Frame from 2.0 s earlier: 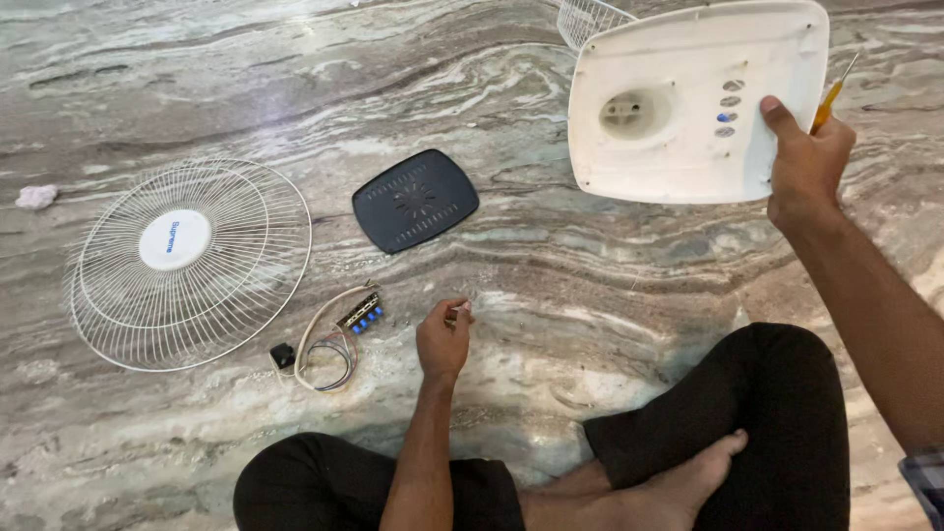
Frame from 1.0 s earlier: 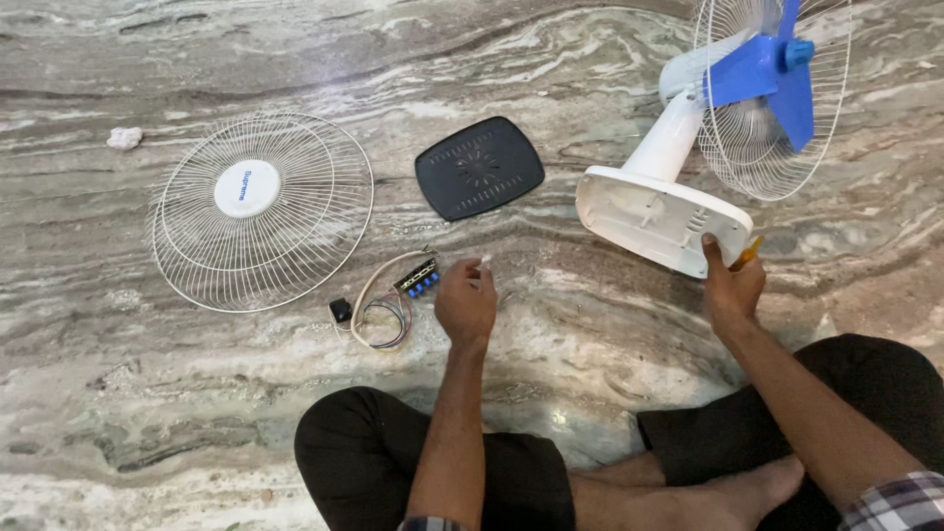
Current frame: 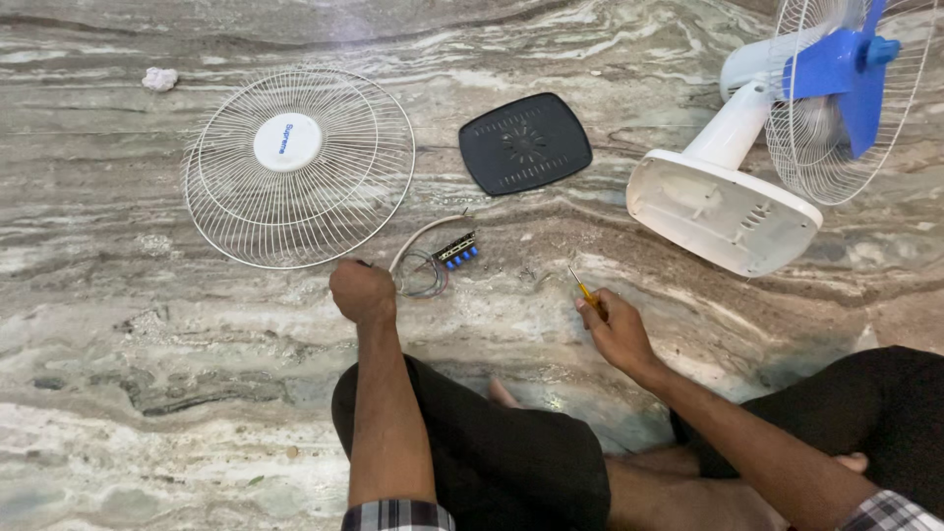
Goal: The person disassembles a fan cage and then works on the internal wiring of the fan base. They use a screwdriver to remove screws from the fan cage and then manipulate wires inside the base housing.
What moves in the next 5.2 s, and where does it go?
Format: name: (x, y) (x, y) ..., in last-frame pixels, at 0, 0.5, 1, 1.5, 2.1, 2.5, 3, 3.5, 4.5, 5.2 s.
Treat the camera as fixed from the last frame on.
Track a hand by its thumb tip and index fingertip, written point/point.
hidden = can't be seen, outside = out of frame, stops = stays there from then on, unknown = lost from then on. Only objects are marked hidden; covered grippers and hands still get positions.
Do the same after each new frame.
yellow-handled screwdriver: (587, 294) (583, 282) (704, 249) (644, 281) (672, 257) (709, 282) (714, 248) (708, 277) (746, 287) (717, 268)
black capacitor with wire bundle: (410, 270) (443, 225) (654, 289) (650, 320) (663, 232) (709, 205) (697, 204) (688, 204) (687, 208) (690, 212)
left hand: (375, 270)/(363, 270) (425, 212)/(411, 197) (616, 277)/(607, 249) (642, 320)/(633, 323) (634, 236)/(625, 243) (675, 206)/(653, 211) (669, 218)/(651, 222) (674, 211)/(665, 218) (658, 209)/(655, 215) (659, 215)/(664, 216)
right hand: (580, 301)/(589, 315) (566, 288)/(568, 312) (679, 244)/(658, 239) (620, 283)/(626, 294) (684, 235)/(651, 256) (725, 242)/(685, 247) (684, 224)/(680, 218) (699, 265)/(681, 277) (747, 253)/(724, 262) (747, 231)/(717, 237)

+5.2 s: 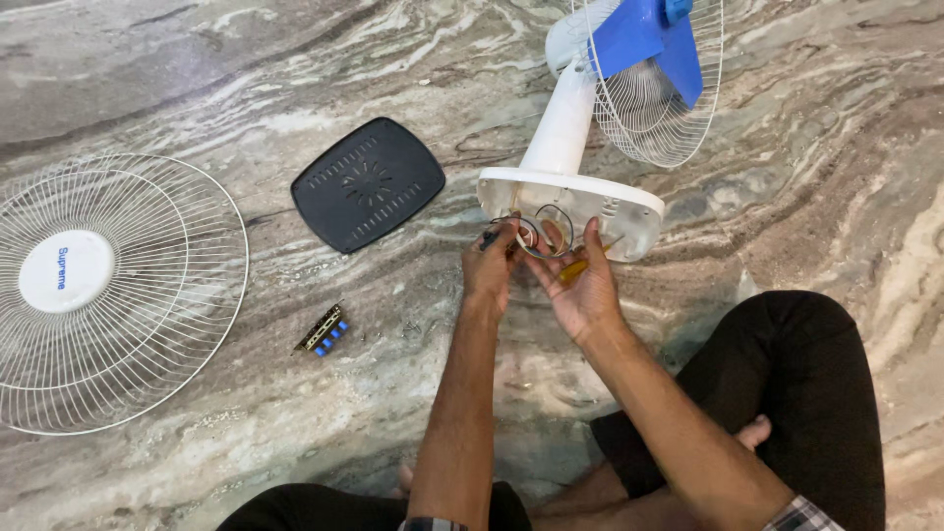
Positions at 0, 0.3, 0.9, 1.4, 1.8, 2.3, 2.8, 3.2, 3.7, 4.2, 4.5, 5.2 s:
yellow-handled screwdriver: (578, 267) (589, 238) (612, 247) (604, 239) (592, 213) (582, 219) (596, 224) (600, 222) (580, 222) (607, 223) (598, 214) (591, 218)
black capacitor with wire bundle: (524, 235) (522, 232) (527, 223) (524, 220) (514, 211) (510, 211) (516, 210) (523, 215) (524, 202) stops
left hand: (512, 224)/(519, 221) (515, 233)/(515, 221) (535, 223)/(530, 222) (527, 219)/(526, 216) (520, 213)/(527, 209) (530, 206)/(511, 198) (536, 203)/(505, 197) (531, 212)/(526, 201) (543, 195)/(520, 188) (501, 207)/(518, 194) (505, 238)/(501, 218) (523, 223)/(508, 213)
right hand: (592, 227)/(572, 232) (564, 221)/(564, 213) (584, 226)/(577, 231) (563, 213)/(574, 233) (543, 193)/(558, 212) (537, 204)/(555, 227) (553, 206)/(566, 226) (553, 205)/(575, 232) (548, 213)/(558, 196) (559, 214)/(586, 242) (551, 205)/(576, 229) (545, 205)/(570, 231)

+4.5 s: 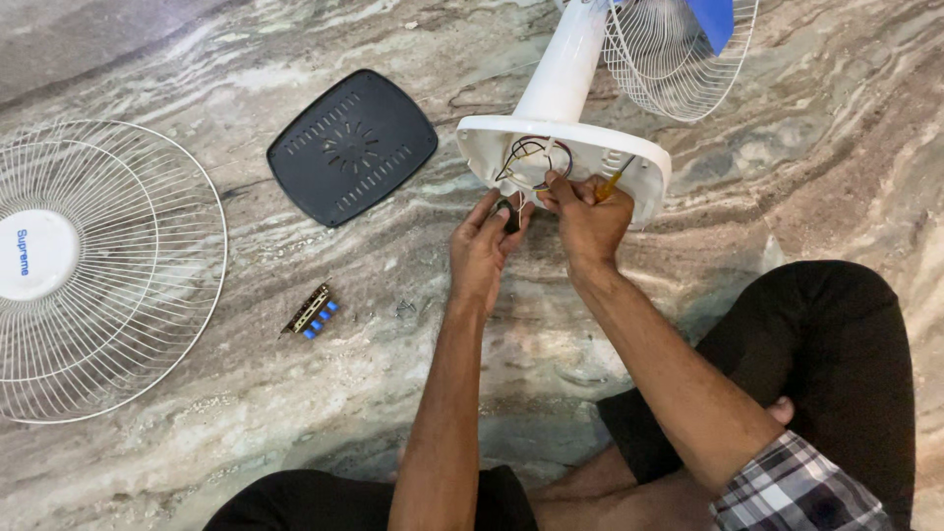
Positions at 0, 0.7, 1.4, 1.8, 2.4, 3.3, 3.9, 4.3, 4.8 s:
white table fan with blue blades: (566, 65) (566, 65) (566, 65) (566, 65) (566, 65) (566, 65) (566, 65) (566, 65) (648, 79)
yellow-handled screwdriver: (608, 186) (599, 190) (595, 184) (598, 187) (598, 190) (585, 182) (563, 183) (579, 187) (694, 144)
black capacitor with wire bundle: (522, 180) (522, 175) (516, 174) (518, 174) (525, 161) (522, 156) (523, 156) (526, 161) (593, 132)
left hand: (505, 213)/(501, 190) (524, 197)/(508, 185) (518, 210)/(505, 187) (518, 198)/(505, 181) (532, 169)/(517, 138) (512, 164)/(499, 141) (505, 164)/(500, 140) (464, 154)/(431, 135) (498, 125)/(514, 147)
right hand: (555, 176)/(582, 203) (549, 176)/(576, 205) (545, 174)/(567, 200) (547, 177)/(573, 201) (548, 181)/(570, 208) (539, 176)/(553, 183) (531, 172)/(550, 191) (532, 173)/(565, 206) (609, 147)/(654, 183)

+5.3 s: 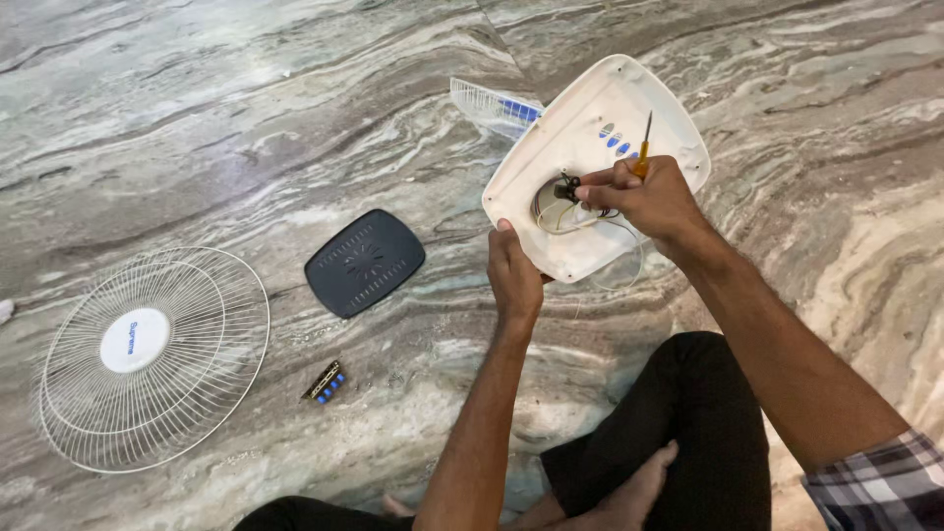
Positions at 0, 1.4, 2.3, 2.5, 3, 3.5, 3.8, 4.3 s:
yellow-handled screwdriver: (643, 156) (640, 154) (639, 155) (631, 158) (645, 161) (643, 160) (642, 276) hidden
black capacitor with wire bundle: (566, 195) (565, 193) (566, 187) (567, 186) (571, 183) (571, 184) (578, 173) (576, 163)
left hand: (504, 221)/(521, 219) (576, 180)/(492, 191) (564, 177)/(497, 190) (563, 177)/(498, 190) (565, 174)/(500, 189) (565, 176)/(499, 189) (566, 164)/(495, 177) (562, 154)/(492, 166)
right hand: (588, 195)/(633, 196) (585, 192)/(631, 190) (580, 179)/(616, 192) (579, 180)/(621, 191) (583, 174)/(624, 193) (582, 171)/(612, 185) (589, 243)/(618, 270) (496, 365)/(508, 359)

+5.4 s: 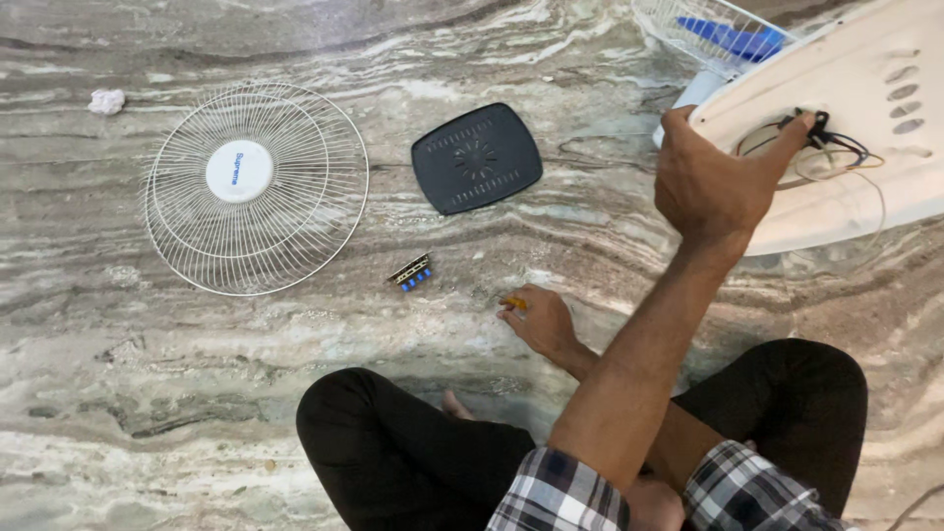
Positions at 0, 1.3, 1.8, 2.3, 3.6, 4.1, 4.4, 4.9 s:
white table fan with blue blades: (820, 103) (816, 99) (861, 123) (859, 110) (815, 101) (836, 114) (838, 122) (841, 122)
yellow-handled screwdriver: (513, 302) (444, 309) (760, 395) (527, 346) (499, 310) (821, 337) (875, 207) (792, 187)
black capacitor with wire bundle: (819, 139) (822, 134) (821, 157) (825, 142) (815, 151) (782, 159) (793, 171) (788, 176)
left hand: (810, 125)/(703, 121) (813, 120)/(702, 120) (813, 140)/(695, 135) (820, 122)/(704, 117) (796, 132)/(711, 123) (762, 141)/(672, 139) (772, 148)/(682, 147) (778, 149)/(685, 148)
right hand: (501, 314)/(507, 304) (451, 299)/(451, 292) (735, 355)/(744, 346) (536, 343)/(527, 333) (491, 310)/(495, 304) (772, 306)/(788, 300) (806, 194)/(832, 184) (766, 199)/(796, 191)

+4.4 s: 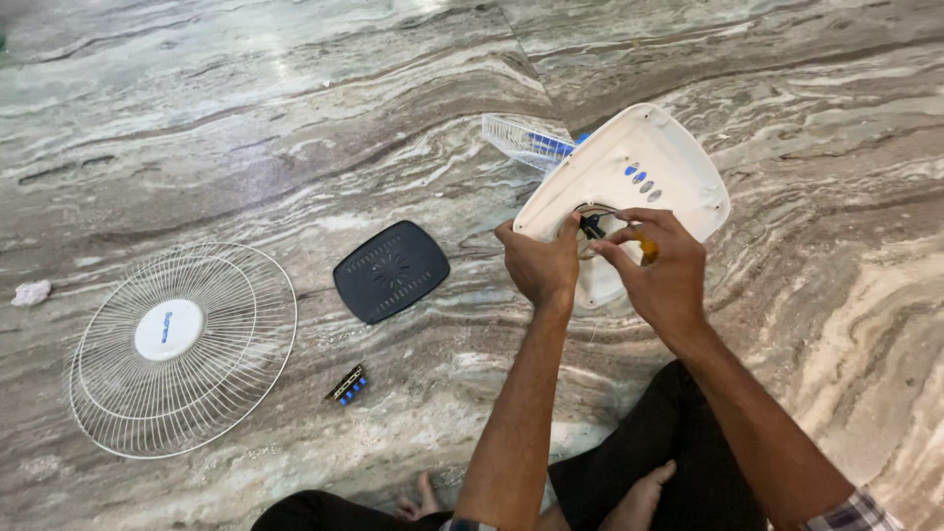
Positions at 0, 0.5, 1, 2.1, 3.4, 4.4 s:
yellow-handled screwdriver: (646, 245) (601, 237) (608, 231) (626, 220) (619, 199) (655, 196)
left hand: (577, 212)/(519, 221) (579, 212)/(520, 222) (567, 223)/(511, 209) (587, 213)/(567, 223) (592, 236)/(567, 224) (597, 221)/(578, 224)
right hand: (600, 244)/(615, 233) (586, 249)/(605, 239) (590, 252)/(605, 232) (593, 235)/(603, 218) (594, 224)/(601, 210) (607, 203)/(609, 194)

